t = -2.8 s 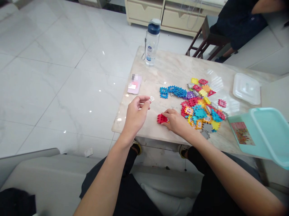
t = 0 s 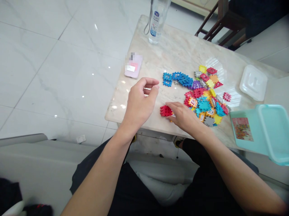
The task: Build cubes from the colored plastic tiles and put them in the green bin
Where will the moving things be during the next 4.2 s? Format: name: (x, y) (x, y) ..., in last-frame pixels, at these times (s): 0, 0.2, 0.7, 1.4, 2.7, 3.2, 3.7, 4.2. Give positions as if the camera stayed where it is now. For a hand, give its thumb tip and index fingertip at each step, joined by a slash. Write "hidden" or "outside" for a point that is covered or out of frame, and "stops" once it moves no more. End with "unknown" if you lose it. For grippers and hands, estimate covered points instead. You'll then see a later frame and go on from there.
red window tile: hidden hidden hidden hidden (189, 91) (193, 98) (195, 102) (197, 101)
red arched window tile: hidden hidden hidden (191, 97) (186, 93) (181, 95) (190, 103) (193, 101)
left hand: (156, 88)/(159, 85) (156, 88)/(159, 84) (181, 92)/(178, 89) (189, 103)/(195, 91) (192, 91)/(181, 92) (182, 94)/(178, 90) (200, 101)/(186, 98) (203, 103)/(185, 99)
right hand: (167, 116)/(164, 106) (172, 116)/(170, 101) (209, 97)/(206, 95) (254, 99)/(244, 98) (189, 98)/(191, 86) (195, 104)/(193, 92) (200, 107)/(192, 94) (191, 105)/(194, 91)

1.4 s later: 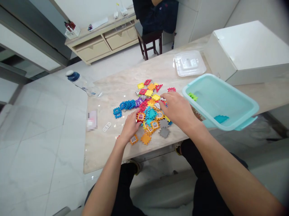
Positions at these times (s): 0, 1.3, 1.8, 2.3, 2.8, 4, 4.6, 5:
red window tile: hidden (117, 125) (122, 128) (123, 131) (122, 130) hidden hidden hidden
red arched window tile: (140, 117) (109, 132) (114, 131) (118, 135) (113, 136) (82, 139) (78, 137) (78, 137)
left hand: (141, 123)/(140, 111) (105, 132)/(111, 131) (111, 132)/(112, 128) (116, 134)/(120, 130) (112, 138)/(115, 134) (75, 137)/(81, 136) (73, 137)/(78, 137) (73, 137)/(78, 136)
right hand: (161, 101)/(160, 100) (119, 131)/(117, 121) (126, 132)/(120, 123) (129, 132)/(118, 127) (119, 137)/(117, 125) (126, 145)/(119, 141) stops

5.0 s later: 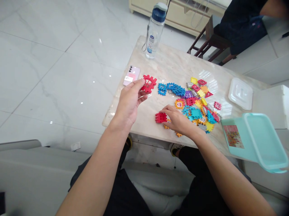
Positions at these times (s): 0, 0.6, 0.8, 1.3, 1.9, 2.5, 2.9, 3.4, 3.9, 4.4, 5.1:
stack of red plastic tiles: (161, 118) (161, 117) (161, 118) (161, 118) (168, 117) (163, 117) (162, 118) (162, 118) (162, 119) (162, 119) (164, 117)
red arched window tile: (149, 84) (149, 85) (149, 85) (151, 87) (170, 100) (165, 115) hidden hidden hidden hidden hidden
left hand: (147, 80)/(146, 83) (148, 81)/(147, 84) (149, 81)/(147, 84) (151, 84)/(149, 85) (173, 102)/(167, 103) (159, 92)/(159, 95) stops
right hand: (164, 121)/(159, 115) (164, 121)/(159, 117) (166, 121)/(159, 117) (165, 122)/(159, 115) (168, 110)/(170, 93) (165, 120)/(161, 114) (164, 121)/(160, 117) (165, 121)/(160, 119) (166, 121)/(161, 120) (166, 121)/(160, 119) (165, 124)/(161, 112)

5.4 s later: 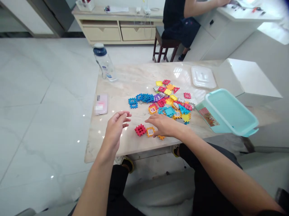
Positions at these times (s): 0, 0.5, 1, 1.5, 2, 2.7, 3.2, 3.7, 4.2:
red window tile: hidden hidden hidden hidden (162, 104) (144, 116) (141, 129) hidden hidden
red window tile: hidden hidden hidden (163, 104) (159, 105) (127, 115) (116, 118) (110, 118) (110, 120)
left hand: (128, 113)/(129, 113) (155, 106)/(156, 104) (163, 104)/(162, 98) (164, 108)/(163, 103) (165, 106)/(159, 105) (127, 112)/(127, 116) (113, 115)/(116, 117) (107, 116)/(111, 118) (107, 117)/(111, 120)
right hand: (153, 134)/(145, 122) (178, 109)/(177, 108) (191, 109)/(188, 110) (182, 108)/(180, 109) (170, 110)/(167, 99) (146, 121)/(141, 111) (145, 134)/(138, 127) (142, 135)/(136, 131) (144, 135)/(137, 131)

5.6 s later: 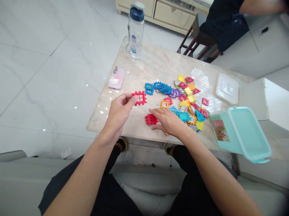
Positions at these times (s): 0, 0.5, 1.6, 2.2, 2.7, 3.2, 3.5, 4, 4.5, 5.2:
red window tile: (139, 98) (140, 97) (147, 100) (155, 115) hidden hidden hidden hidden hidden hidden
left hand: (140, 96)/(139, 98) (139, 96)/(139, 98) (153, 106)/(147, 105) (143, 97)/(143, 100) (139, 100)/(140, 99) stops
right hand: (151, 128)/(147, 112) (149, 124)/(147, 119) (147, 114)/(150, 96) (154, 121)/(152, 112) (153, 123)/(150, 117) (153, 123)/(148, 117) (155, 122)/(149, 117) (154, 122)/(149, 120) (153, 124)/(149, 119) (154, 123)/(150, 116)

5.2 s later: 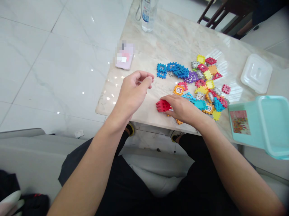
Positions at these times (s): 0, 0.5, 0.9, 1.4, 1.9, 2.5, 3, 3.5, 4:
red window tile: hidden hidden hidden hidden (230, 99) (225, 95) (226, 96) (205, 100) (183, 91)
left hand: (153, 80)/(155, 80) (157, 78)/(156, 79) (180, 81)/(172, 80) (208, 115)/(203, 112) (178, 132)/(182, 124) (186, 128)/(188, 122) (194, 122)/(196, 120) (205, 94)/(192, 94) (185, 86)/(172, 89)
right hand: (164, 110)/(160, 102) (182, 112)/(178, 94) (210, 113)/(211, 114) (193, 116)/(193, 116) (196, 126)/(198, 123) (231, 101)/(225, 97) (224, 100)/(231, 90) (203, 108)/(210, 80) (177, 99)/(178, 83)

